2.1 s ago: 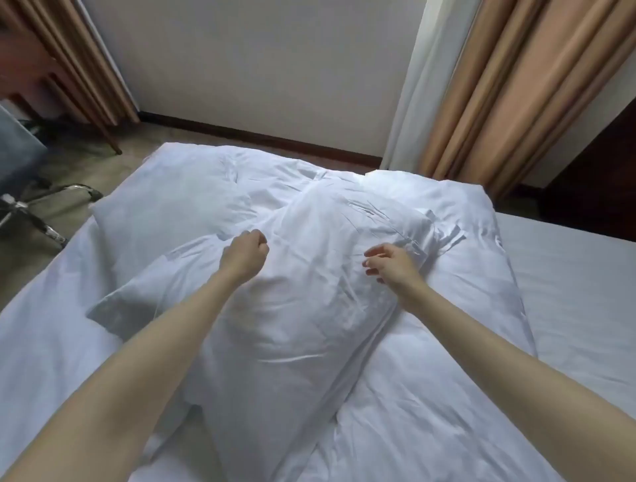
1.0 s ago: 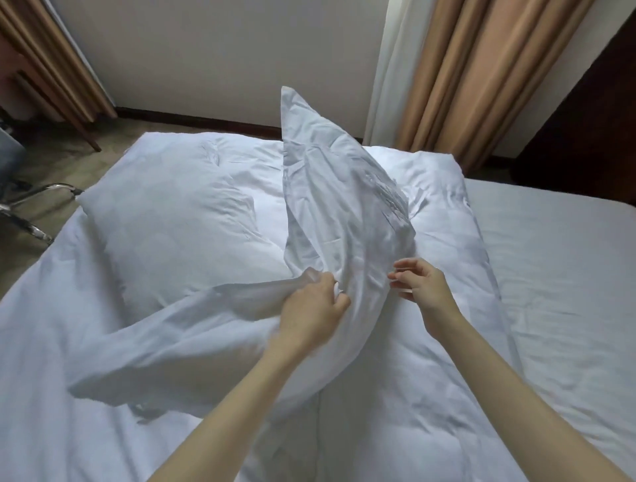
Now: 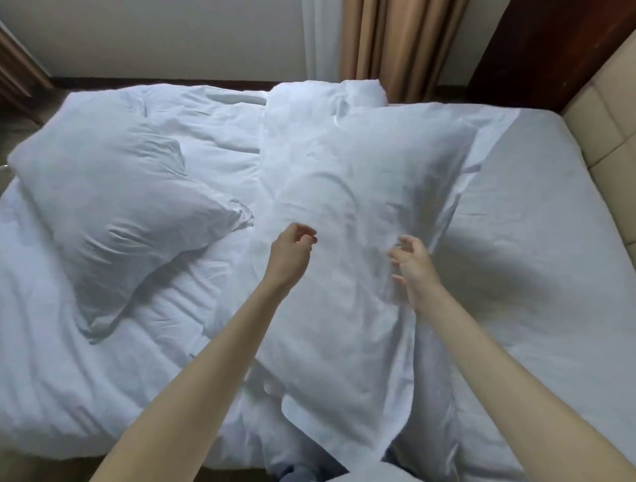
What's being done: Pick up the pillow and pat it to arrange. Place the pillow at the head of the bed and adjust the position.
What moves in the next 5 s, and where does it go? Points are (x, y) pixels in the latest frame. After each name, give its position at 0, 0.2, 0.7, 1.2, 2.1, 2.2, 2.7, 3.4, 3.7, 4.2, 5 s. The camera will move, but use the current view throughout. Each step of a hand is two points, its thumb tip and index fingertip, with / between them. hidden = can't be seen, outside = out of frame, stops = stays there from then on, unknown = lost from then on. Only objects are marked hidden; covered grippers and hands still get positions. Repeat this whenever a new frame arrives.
white pillow with flanged edge: (346, 253) (346, 253) (349, 231) (350, 232) (577, 155) (620, 131) outside outside outside outside outside
left hand: (304, 238)/(317, 231) (305, 232)/(308, 226) (298, 203)/(280, 201) (315, 207)/(294, 210) (451, 107)/(445, 104) (479, 96)/(471, 100) (586, 68)/(581, 78) (560, 97)/(553, 94) (572, 85)/(565, 86) (588, 97)/(584, 103) (599, 82)/(600, 91)
right hand: (386, 250)/(394, 238) (393, 247)/(405, 236) (385, 234)/(424, 249) (383, 245)/(391, 254) outside outside outside outside outside outside outside

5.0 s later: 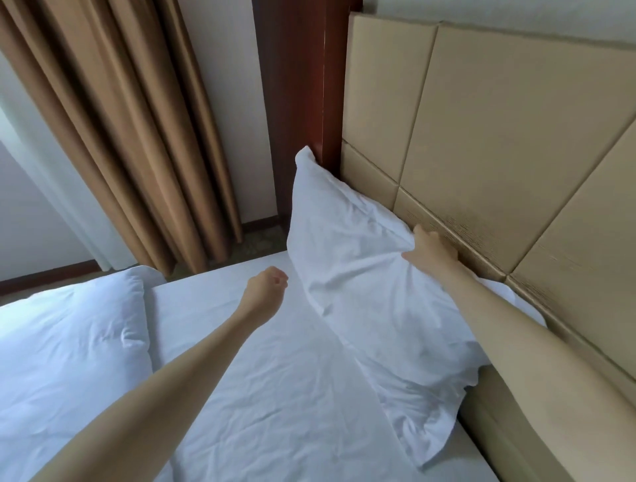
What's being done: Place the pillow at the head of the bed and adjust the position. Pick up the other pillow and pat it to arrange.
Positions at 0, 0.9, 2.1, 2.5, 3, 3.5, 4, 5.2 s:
white pillow with flanged edge: (388, 298) (381, 295) (348, 268) (364, 265) (378, 291) (387, 286) (384, 296) outside
left hand: (274, 279)/(287, 281) (286, 308)/(303, 310) (271, 294)/(286, 294) (279, 286)/(294, 288) (287, 296)/(305, 298) (306, 289)/(325, 295) (310, 295)/(330, 302) unknown
right hand: (408, 252)/(419, 242) (375, 250)/(398, 215) (375, 259)/(394, 232) (410, 222)/(413, 215) (445, 250)/(444, 248) (467, 248)/(464, 250) (507, 288)/(504, 298) unknown

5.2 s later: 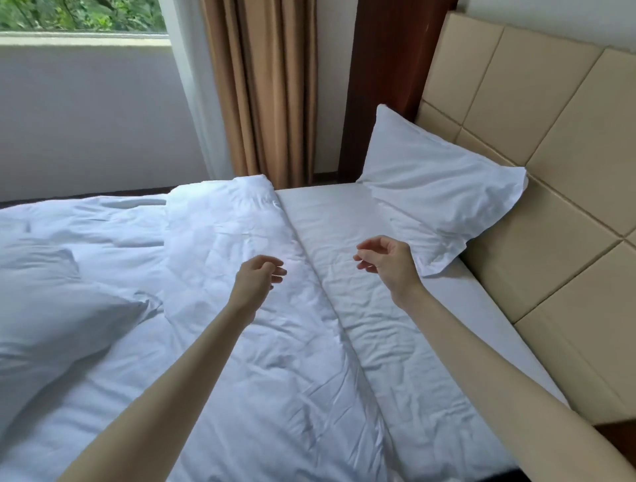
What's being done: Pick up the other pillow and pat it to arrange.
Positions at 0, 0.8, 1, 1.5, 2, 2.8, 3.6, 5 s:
white pillow with faint checks: (50, 318) (50, 318) (50, 318) (50, 318) (50, 318) outside outside (105, 389)
left hand: (269, 269)/(284, 266) (102, 368)/(115, 354) (33, 377)/(45, 365) outside outside outside outside outside
right hand: (361, 255)/(360, 252) (208, 309)/(200, 298) (153, 313)/(145, 299) outside outside/(5, 245) outside/(26, 284) outside/(10, 307) (139, 305)/(157, 332)

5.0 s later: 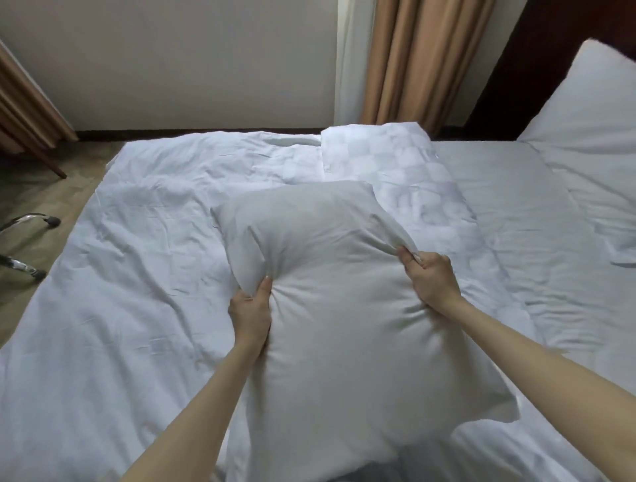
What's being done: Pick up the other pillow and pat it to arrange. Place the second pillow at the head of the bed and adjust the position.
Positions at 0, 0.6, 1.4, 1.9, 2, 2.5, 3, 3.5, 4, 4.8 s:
white pillow with faint checks: (343, 318) (567, 352) (507, 352) (559, 335) (577, 323) outside outside outside outside outside
left hand: (269, 277)/(270, 286) (504, 275)/(488, 284) (440, 313)/(433, 331) (437, 294)/(440, 306) (449, 288)/(454, 299) (610, 282)/(607, 282) outside outside outside outside
right hand: (400, 249)/(420, 278) outside (570, 322)/(562, 332) (604, 268)/(612, 265) (633, 249)/(634, 243) outside outside outside outside outside

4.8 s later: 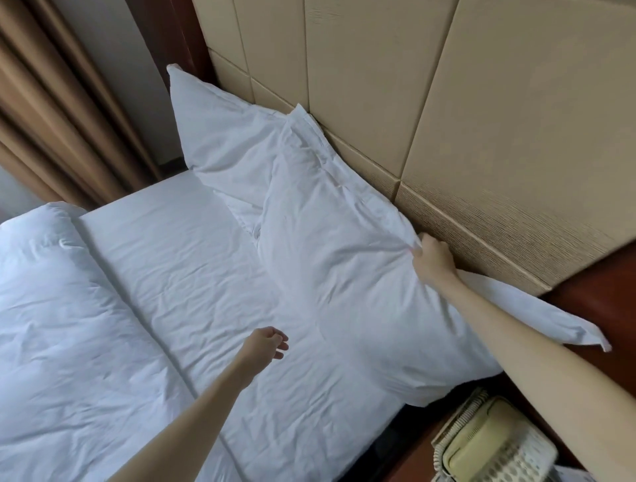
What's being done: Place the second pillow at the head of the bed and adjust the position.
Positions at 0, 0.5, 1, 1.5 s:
left hand: (274, 340)/(287, 345) (273, 341)/(289, 345) (282, 333)/(302, 340) (279, 339)/(291, 346)
right hand: (413, 251)/(416, 256) (403, 225)/(413, 232) (430, 226)/(420, 214) (400, 254)/(413, 272)

